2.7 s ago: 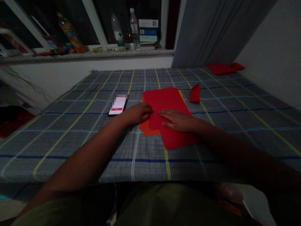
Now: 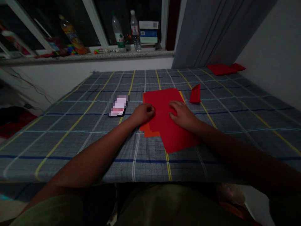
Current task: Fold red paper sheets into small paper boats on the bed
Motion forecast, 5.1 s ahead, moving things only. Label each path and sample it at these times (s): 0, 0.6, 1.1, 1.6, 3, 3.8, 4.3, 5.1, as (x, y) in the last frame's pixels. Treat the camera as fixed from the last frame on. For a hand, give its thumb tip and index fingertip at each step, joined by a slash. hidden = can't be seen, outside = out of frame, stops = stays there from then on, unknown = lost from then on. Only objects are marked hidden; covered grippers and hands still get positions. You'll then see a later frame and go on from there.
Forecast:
red paper sheet: (173, 127) (171, 122) (171, 122) (170, 123) (165, 126) (165, 125) (166, 118) (166, 117)
left hand: (154, 112)/(153, 113) (150, 107)/(150, 103) (150, 108)/(150, 105) (152, 107)/(151, 106) (149, 112)/(150, 111) (149, 111)/(149, 110) (147, 107)/(147, 108) (146, 107)/(147, 108)
right hand: (170, 113)/(166, 106) (176, 105)/(178, 99) (176, 104)/(178, 100) (176, 103)/(179, 103) (176, 113)/(171, 115) (177, 116)/(171, 109) (178, 110)/(170, 110) (179, 117)/(172, 111)

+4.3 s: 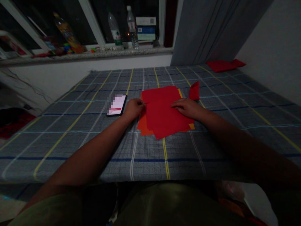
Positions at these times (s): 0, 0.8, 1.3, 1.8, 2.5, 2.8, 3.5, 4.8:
red paper sheet: (165, 116) (164, 116) (162, 111) (163, 111) (164, 111) stops
left hand: (145, 106)/(146, 107) (145, 106)/(145, 107) (141, 103)/(142, 103) (153, 119)/(155, 121) (152, 120)/(155, 122) (151, 120)/(154, 123) (156, 124)/(159, 118) (157, 118)/(159, 117)
right hand: (177, 108)/(169, 108) (178, 115)/(171, 109) (168, 122)/(162, 117) (169, 118)/(162, 115) (164, 124)/(158, 119) (164, 124)/(158, 119) (163, 120)/(163, 120) (162, 131)/(157, 120)

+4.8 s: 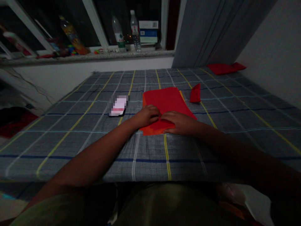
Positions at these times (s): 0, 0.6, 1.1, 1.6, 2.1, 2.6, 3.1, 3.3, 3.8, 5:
right hand: (163, 132)/(158, 121) (164, 124)/(162, 122) (163, 123)/(163, 120) (166, 117)/(164, 118) (166, 116)/(164, 117) (167, 115)/(164, 117) (167, 116)/(165, 117) (167, 116)/(164, 117) (168, 114)/(166, 116) (165, 124)/(166, 124)

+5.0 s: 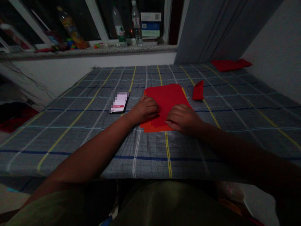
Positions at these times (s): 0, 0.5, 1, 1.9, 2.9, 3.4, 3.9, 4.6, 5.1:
left hand: (158, 114)/(158, 113) (159, 115)/(160, 114) (158, 115)/(159, 115) (158, 118)/(162, 118) (151, 114)/(155, 115) (150, 114)/(154, 115) stops
right hand: (166, 121)/(167, 122) (166, 121)/(168, 122) (165, 122)/(167, 123) (181, 108)/(173, 109) (178, 108)/(173, 109) (181, 117)/(173, 107) (180, 113)/(173, 109) (185, 123)/(174, 108) (181, 120)/(174, 108)

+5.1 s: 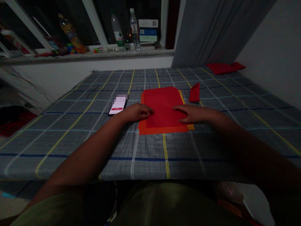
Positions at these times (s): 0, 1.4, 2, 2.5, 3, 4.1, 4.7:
red paper sheet: (164, 110) (164, 109) (164, 109) (164, 110) (165, 108) (163, 106) (164, 103)
left hand: (149, 116)/(151, 118) (150, 117)/(152, 120) (152, 125)/(156, 117) (155, 124)/(156, 118) (154, 124)/(156, 118) (151, 107)/(149, 104) (150, 105)/(148, 100)
right hand: (179, 121)/(171, 110) (174, 118)/(168, 113) (176, 123)/(169, 112) (175, 105)/(178, 99) (177, 107)/(180, 102) (176, 101)/(178, 100) (177, 102)/(180, 98)

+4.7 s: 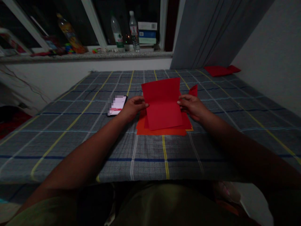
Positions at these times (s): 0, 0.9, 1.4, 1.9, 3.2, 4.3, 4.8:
red paper sheet: (163, 104) (164, 114) (164, 107) (163, 107) (163, 107) stops
left hand: (149, 106)/(147, 102) (156, 112)/(158, 107) (158, 111)/(156, 100) (154, 109)/(155, 107) (151, 109)/(153, 107) (160, 113)/(163, 115) (152, 107)/(154, 107)
right hand: (176, 103)/(179, 100) (170, 106)/(174, 96) (174, 105)/(172, 106) (172, 107)/(172, 107) (171, 109)/(171, 109) (164, 115)/(162, 117) (170, 113)/(168, 115)

